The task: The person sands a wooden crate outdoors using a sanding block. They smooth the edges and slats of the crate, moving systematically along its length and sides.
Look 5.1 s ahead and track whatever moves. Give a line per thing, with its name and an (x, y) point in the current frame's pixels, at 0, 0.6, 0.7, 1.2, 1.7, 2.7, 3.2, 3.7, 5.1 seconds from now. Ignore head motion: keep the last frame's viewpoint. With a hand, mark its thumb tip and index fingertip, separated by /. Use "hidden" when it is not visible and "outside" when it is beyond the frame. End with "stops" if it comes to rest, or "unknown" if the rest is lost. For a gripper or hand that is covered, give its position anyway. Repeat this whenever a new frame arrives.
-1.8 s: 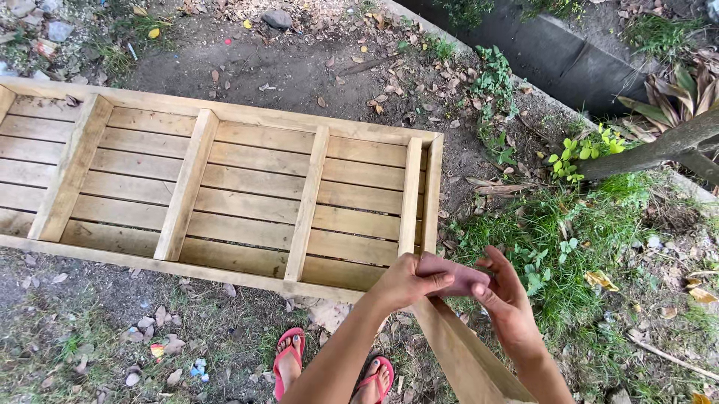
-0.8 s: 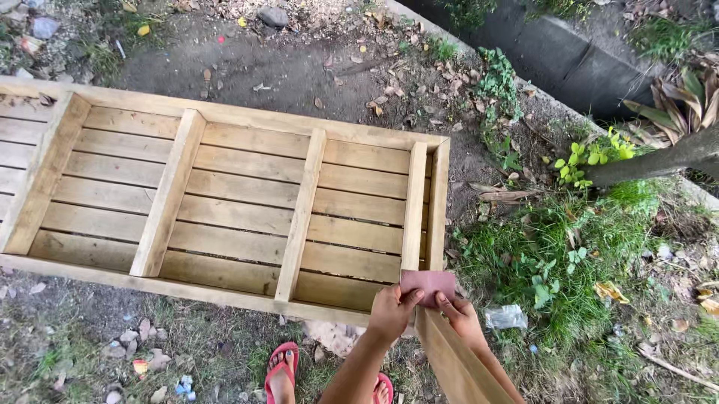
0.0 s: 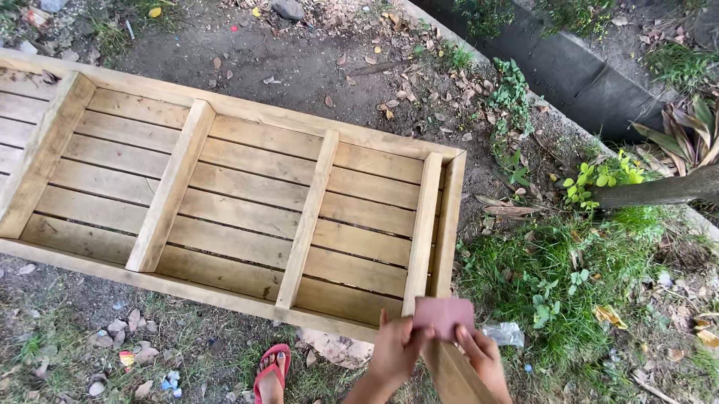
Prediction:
maroon sandpaper sheet with pale backing: (444, 316) (444, 305) (468, 338) (464, 331) (466, 334) (475, 349) (481, 350) (474, 340) (454, 324)
left hand: (432, 329)/(430, 328) (435, 310)/(431, 319) (446, 351)/(440, 356) (438, 344)/(434, 352) (441, 347)/(440, 345) (453, 367)/(451, 361) (457, 373)/(454, 360) (455, 365)/(453, 364) (430, 346)/(434, 348)
right hand: (461, 321)/(451, 323) (458, 316)/(447, 320) (489, 344)/(477, 347) (485, 334)/(472, 336) (487, 337)/(475, 323) (503, 363)/(477, 359) (503, 344)/(493, 342) (501, 352)/(483, 355) (478, 343)/(464, 355)

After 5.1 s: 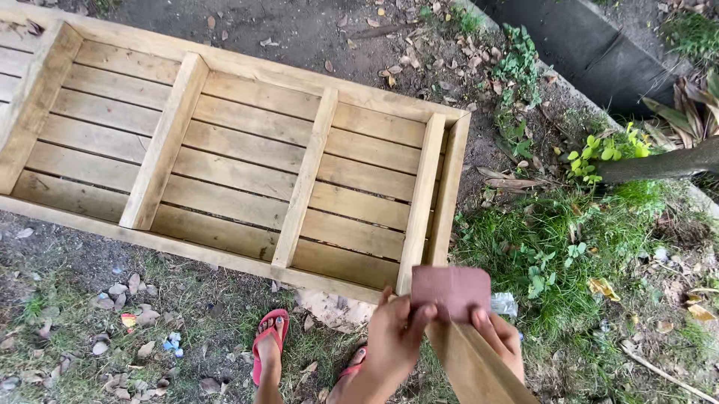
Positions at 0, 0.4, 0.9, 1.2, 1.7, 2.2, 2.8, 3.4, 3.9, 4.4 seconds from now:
maroon sandpaper sheet with pale backing: (451, 292) (433, 274) (453, 279) (442, 270) (475, 285) (572, 280) outside (521, 261) (452, 294) (432, 289)
tapered wooden folding leg: (477, 366) (477, 366) (477, 366) (477, 366) (477, 366) (477, 366) (473, 308) (510, 325) (459, 303) (427, 289)
left hand: (426, 312)/(430, 314) (426, 293)/(428, 299) (437, 290)/(435, 291) (429, 278)/(423, 280) (451, 310)/(445, 313) (548, 331)/(518, 302) (413, 302)/(401, 281) (499, 313)/(475, 217) (479, 211)/(447, 172) (423, 207)/(424, 144)
right hand: (473, 311)/(459, 323) (461, 287)/(449, 296) (476, 299)/(466, 299) (454, 281)/(443, 283) (497, 304)/(475, 307) (578, 307)/(557, 297) outside (530, 245)/(511, 205) (447, 285)/(433, 259) (436, 281)/(420, 252)

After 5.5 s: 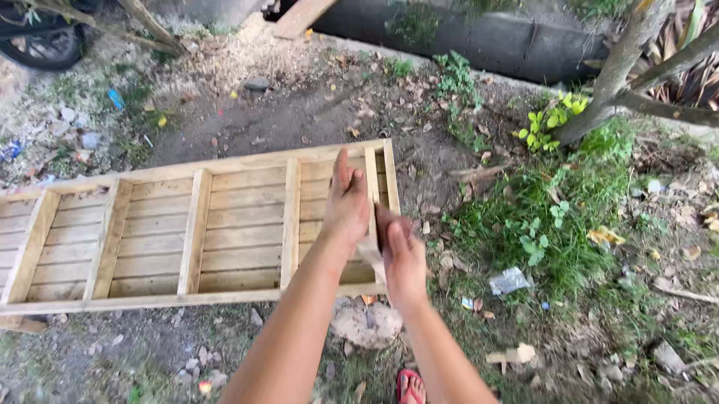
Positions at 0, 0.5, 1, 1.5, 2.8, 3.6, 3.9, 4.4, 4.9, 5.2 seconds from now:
maroon sandpaper sheet with pale backing: (388, 223) (396, 233) (380, 214) (383, 241) (377, 221) (398, 271) (387, 260) (387, 266) (391, 261) (391, 253)
tapered wooden folding leg: (372, 245) (373, 244) (364, 241) (363, 243) (358, 240) (370, 243) (361, 239) (360, 234) (361, 229) (357, 222)
left hand: (359, 170)/(344, 148) (365, 163)/(344, 142) (354, 172)/(337, 148) (355, 172)/(338, 147) (346, 192)/(335, 151) (344, 191)/(336, 149) (343, 187)/(336, 145) (338, 187)/(335, 144) (335, 184)/(330, 150) (374, 263)/(371, 242)
right hand: (400, 216)/(385, 201) (391, 230)/(377, 223) (384, 230)/(370, 215) (375, 231)/(369, 206) (373, 226)/(366, 208) (398, 255)/(388, 244) (386, 265)/(378, 247) (389, 272)/(380, 257) (387, 259)/(379, 246) (394, 263)/(385, 248)

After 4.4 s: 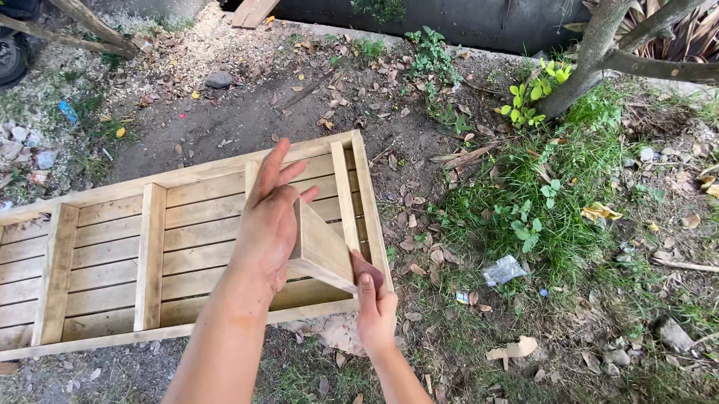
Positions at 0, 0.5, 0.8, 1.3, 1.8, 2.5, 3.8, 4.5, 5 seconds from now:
maroon sandpaper sheet with pale backing: (367, 272) (371, 266) (370, 257) (388, 261) (419, 255) (398, 266) (386, 152) (407, 257) (390, 227)
tapered wooden folding leg: (320, 249) (320, 243) (322, 231) (333, 227) (352, 213) (332, 195) (348, 172) (346, 168) (333, 176)
left hand: (295, 193)/(288, 143) (289, 191)/(282, 150) (350, 273)/(347, 246) (356, 269)/(365, 247) (370, 250)/(358, 221) (347, 255)/(341, 230) (389, 239)/(371, 231) (389, 237)/(369, 229) (366, 244)/(347, 228)
right hand: (369, 279)/(359, 262) (366, 264)/(357, 250) (374, 268)/(363, 251) (390, 269)/(377, 258) (419, 269)/(417, 256) (381, 277)/(375, 257) (373, 172)/(365, 152) (392, 275)/(387, 240) (377, 250)/(371, 227)

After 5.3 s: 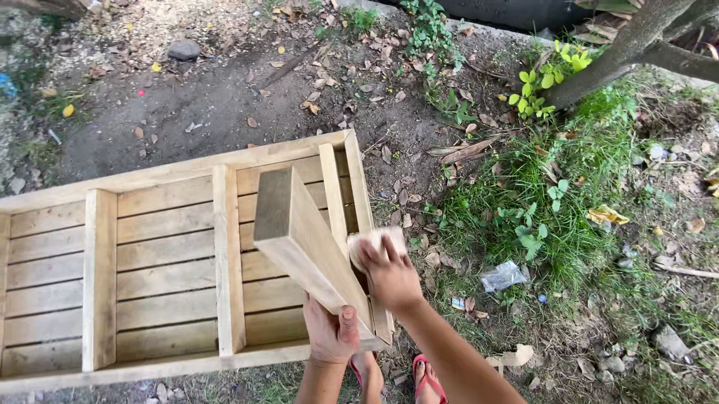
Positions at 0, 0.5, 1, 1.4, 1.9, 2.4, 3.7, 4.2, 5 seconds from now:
maroon sandpaper sheet with pale backing: (376, 247) (431, 314) (418, 334) (424, 313) (423, 268) (436, 305) (325, 316) (346, 325) (327, 305)
tapered wooden folding leg: (309, 252) (310, 243) (349, 217) (353, 211) stops
left hand: (353, 306)/(334, 279) (354, 279)/(320, 251) (366, 282)/(364, 256) (361, 303)/(376, 259) (350, 328)/(340, 299) (355, 323)/(355, 310) (258, 363)/(256, 344) (251, 368)/(243, 348) (265, 312)/(273, 299)
right hand: (373, 273)/(358, 247) (420, 335)/(420, 308) (390, 343)/(382, 316) (401, 326)/(390, 295) (403, 293)/(399, 269) (411, 311)/(405, 284) (321, 338)/(295, 312) (345, 333)/(311, 319) (299, 321)/(303, 293)

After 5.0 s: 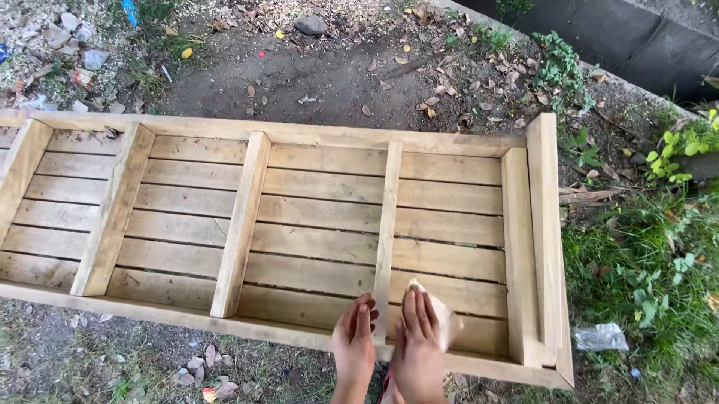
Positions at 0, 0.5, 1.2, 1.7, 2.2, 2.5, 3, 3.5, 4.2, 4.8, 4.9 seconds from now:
maroon sandpaper sheet with pale backing: (434, 314) (396, 281) (393, 322) (392, 327) (389, 342) (397, 226) (400, 204) (400, 202) (388, 284) (395, 270) (402, 233)
left hand: (361, 302)/(367, 291) (377, 283)/(375, 275) (368, 250)/(357, 219) (364, 261)/(354, 230) (362, 261)/(351, 231) (361, 259)/(352, 229) (362, 257)/(352, 228) (359, 262)/(350, 232) (355, 270)/(344, 239) (358, 214)/(355, 180) (368, 176)/(365, 145)
right hand: (399, 322)/(409, 294) (381, 293)/(405, 263) (407, 287)/(439, 268) (411, 305)/(448, 288) (408, 318)/(445, 300) (413, 202)/(452, 190) (413, 180)/(452, 169) (418, 177)/(456, 171) (402, 255)/(444, 243) (411, 242)/(435, 232) (416, 210)/(440, 199)

